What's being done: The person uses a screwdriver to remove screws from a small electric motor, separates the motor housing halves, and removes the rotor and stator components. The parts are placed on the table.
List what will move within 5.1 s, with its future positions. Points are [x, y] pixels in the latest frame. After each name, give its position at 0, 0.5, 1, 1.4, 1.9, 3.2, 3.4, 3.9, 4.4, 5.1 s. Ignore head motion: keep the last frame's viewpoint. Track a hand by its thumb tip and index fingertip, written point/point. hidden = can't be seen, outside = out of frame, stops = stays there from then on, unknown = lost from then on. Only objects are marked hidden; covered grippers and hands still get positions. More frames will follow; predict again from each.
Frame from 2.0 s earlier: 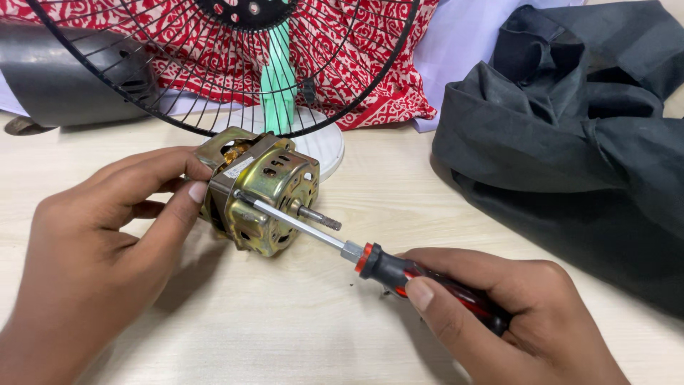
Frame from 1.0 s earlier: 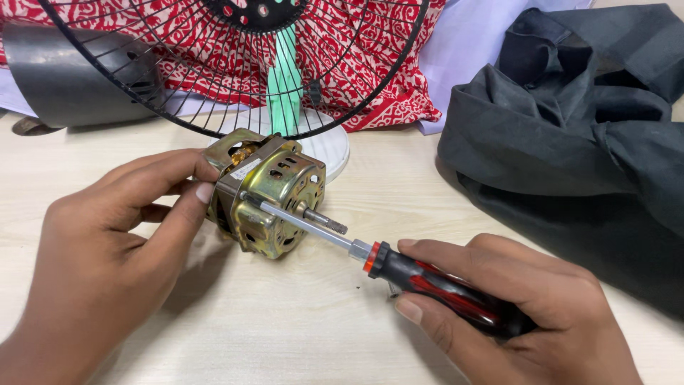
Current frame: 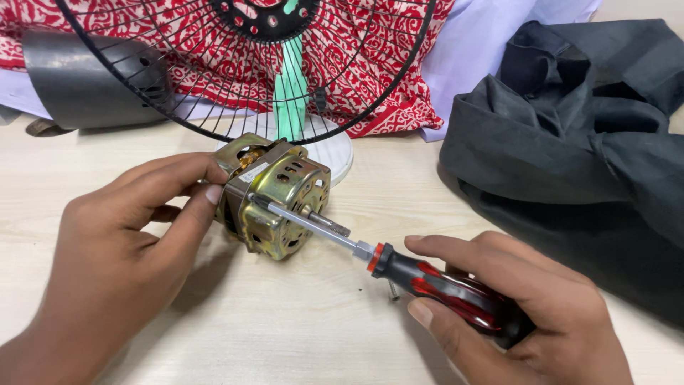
red and black screwdriver: [379, 259] [374, 268] [380, 269] [387, 268] [384, 266] [406, 252] [408, 253] [409, 248] [415, 245] [414, 244]
brass-coloured motor end cover: [237, 158] [235, 158] [229, 175] [229, 175] [229, 175] [233, 160] [240, 156] [240, 157] [242, 159] [224, 175]
small steel nut: hidden hidden [180, 163] [67, 225] [81, 250] stops
left hand: [211, 200]/[218, 168] [211, 198]/[212, 165] [147, 178]/[148, 162] [61, 226]/[57, 235] [57, 242]/[63, 248] [232, 225]/[251, 189] [250, 218]/[257, 191] [271, 232]/[269, 204] [267, 227]/[273, 207] [284, 219]/[283, 198]
right hand: [420, 314]/[421, 247] [400, 314]/[403, 267] [405, 311]/[410, 268] [411, 309]/[417, 265] [412, 308]/[416, 264] [432, 296]/[437, 252] [431, 297]/[438, 251] [434, 294]/[442, 247] [439, 290]/[449, 244] [440, 289]/[447, 245]

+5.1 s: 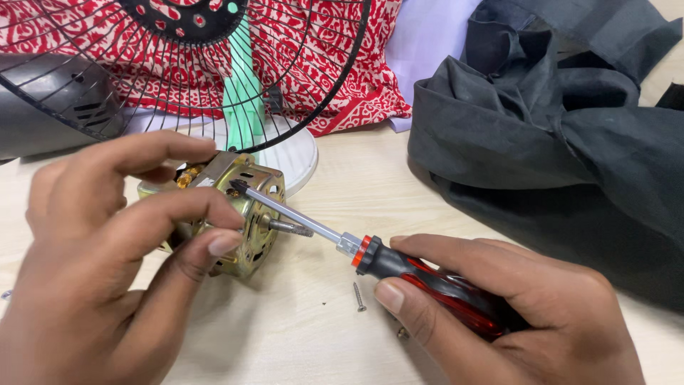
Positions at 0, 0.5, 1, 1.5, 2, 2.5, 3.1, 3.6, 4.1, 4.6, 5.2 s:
red and black screwdriver: [366, 253] [362, 262] [358, 263] [355, 265] [351, 271] [350, 269] [365, 254] [367, 252] [371, 246] [365, 254] [390, 227]
small electric motor: [219, 212] [219, 212] [219, 212] [219, 212] [219, 212] [219, 212] [217, 209] [219, 205] [215, 208] [219, 206] [206, 205]
long steel bolt: hidden [103, 197] [94, 271] [88, 317] [65, 311] [56, 303] [45, 317] stops
left hand: [221, 241]/[217, 218] [95, 199]/[87, 193] [94, 306]/[83, 289] [93, 332]/[84, 313] [63, 315]/[74, 303] [60, 303]/[70, 285] [256, 227]/[173, 152] [262, 247]/[177, 152] [247, 235]/[163, 151] [252, 235]/[174, 154] [258, 245]/[145, 145]
right hand: [394, 301]/[402, 251] [389, 309]/[397, 260] [389, 314]/[398, 266] [386, 313]/[393, 264] [385, 320]/[389, 271] [384, 319]/[391, 270] [395, 303]/[403, 256] [393, 296]/[402, 253] [399, 294]/[407, 249] [392, 298]/[396, 255] [426, 264]/[416, 241]

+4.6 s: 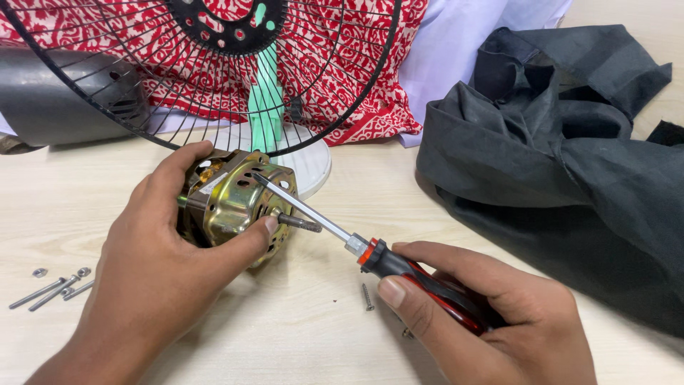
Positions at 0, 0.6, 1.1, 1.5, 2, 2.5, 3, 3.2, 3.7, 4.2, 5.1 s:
red and black screwdriver: [372, 255] [395, 232] [361, 153] [368, 211] [390, 201] [326, 236] [393, 174] [332, 214] [342, 237] [429, 206] [377, 312]
small electric motor: [235, 203] [221, 202] [216, 203] [211, 204] [215, 206] [214, 205] [203, 208] [201, 209] [196, 210] [206, 203] [207, 199]
brass-coloured motor end cover: [200, 180] [188, 188] [187, 189] [183, 192] [184, 194] [175, 193] [169, 194] [167, 194] [167, 195] [172, 187] [170, 188]
left hand: [265, 232]/[197, 152] [273, 241]/[170, 141] [278, 243]/[170, 144] [274, 239]/[166, 148] [269, 245]/[169, 150] [266, 240]/[178, 152] [258, 244]/[169, 152] [254, 243]/[170, 153] [253, 245]/[162, 153] [258, 237]/[166, 149] [255, 235]/[167, 149]
right hand: [396, 297]/[401, 258] [428, 268]/[419, 246] [386, 182]/[379, 194] [331, 221]/[334, 239] [353, 212]/[359, 230] [285, 259]/[298, 276] [367, 224]/[384, 215] [323, 255]/[329, 234] [351, 277]/[355, 265] [423, 250]/[427, 245] [392, 327]/[372, 317]

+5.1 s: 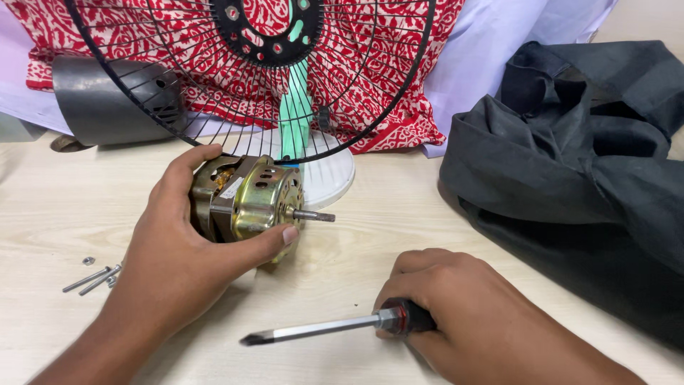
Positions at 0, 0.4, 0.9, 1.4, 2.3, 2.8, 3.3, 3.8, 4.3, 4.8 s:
red and black screwdriver: [398, 319] [434, 281] [378, 179] [363, 214] [339, 241] [339, 241] [353, 234] [349, 234] [342, 243] [322, 254]
small electric motor: [246, 200] [242, 199] [248, 197] [252, 216] [252, 223] [252, 226] [255, 229] [256, 236] [257, 243] [229, 262]
brass-coloured motor end cover: [210, 187] [204, 188] [213, 182] [219, 190] [236, 186] [243, 184] [241, 185] [228, 198] [224, 206] [191, 224]
left hand: [287, 236]/[212, 152] [285, 237]/[207, 153] [286, 229]/[197, 143] [279, 267]/[230, 158] [260, 269]/[235, 204] [258, 265]/[239, 204] [258, 284]/[258, 211] [243, 258]/[255, 207] [219, 230]/[226, 200] [186, 256]/[197, 197]
right hand: [413, 334]/[393, 323] [409, 309]/[408, 298] [327, 193]/[332, 202] [316, 224]/[316, 237] [286, 255]/[298, 258] [289, 261]/[303, 263] [302, 257]/[314, 249] [308, 230]/[312, 236] [266, 251]/[294, 249] [226, 319]/[269, 239]

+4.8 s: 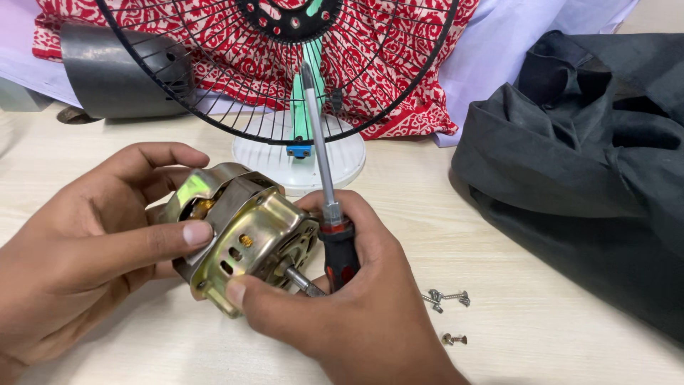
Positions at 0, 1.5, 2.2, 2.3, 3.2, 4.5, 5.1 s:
red and black screwdriver: [336, 230] [298, 254] [321, 235] [321, 244] [313, 239] [326, 232] [336, 241]
small electric motor: [239, 235] [206, 266] [215, 257] [215, 264] [217, 255] [225, 250] [233, 255]
brass-coloured motor end cover: [201, 195] [256, 279] [271, 259] [271, 267] [270, 266] [284, 256] [289, 265]
left hand: [195, 228]/[206, 170] [204, 332]/[234, 201] [201, 318]/[232, 167] [200, 314]/[232, 168] [222, 331]/[232, 185] [231, 320]/[253, 203] [235, 330]/[258, 209]
right hand: [238, 290]/[280, 214] [239, 357]/[257, 215] [249, 343]/[275, 206] [247, 346]/[275, 206] [249, 361]/[267, 215] [264, 339]/[268, 215] [272, 344]/[289, 216]

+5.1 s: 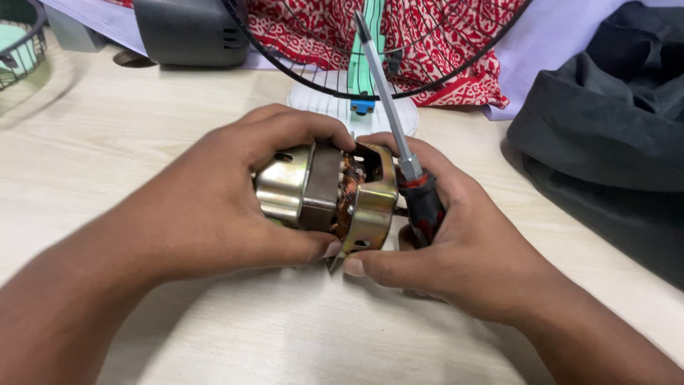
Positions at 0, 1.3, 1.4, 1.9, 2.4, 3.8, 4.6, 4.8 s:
red and black screwdriver: [416, 184] [409, 168] [411, 176] [409, 174] [424, 169] [463, 146] [507, 122] [469, 138]
small electric motor: [317, 190] [312, 179] [319, 186] [318, 183] [312, 177] [297, 179] [335, 178] [335, 178]
brass-coloured motor end cover: [371, 203] [364, 194] [368, 203] [365, 201] [379, 190] [411, 152] [427, 127] [403, 171]
left hand: [323, 257]/[343, 148] [315, 246]/[330, 87] [314, 247]/[326, 89] [314, 248]/[325, 90] [322, 242]/[324, 80] [325, 195]/[323, 137] [422, 265]/[391, 13] [397, 266]/[395, 5]
right hand: [355, 273]/[363, 161] [358, 263]/[360, 152] [357, 265]/[362, 152] [356, 267]/[359, 151] [359, 251]/[365, 145] [425, 136]/[406, 146] [558, 88]/[434, 128] [496, 128]/[403, 182]

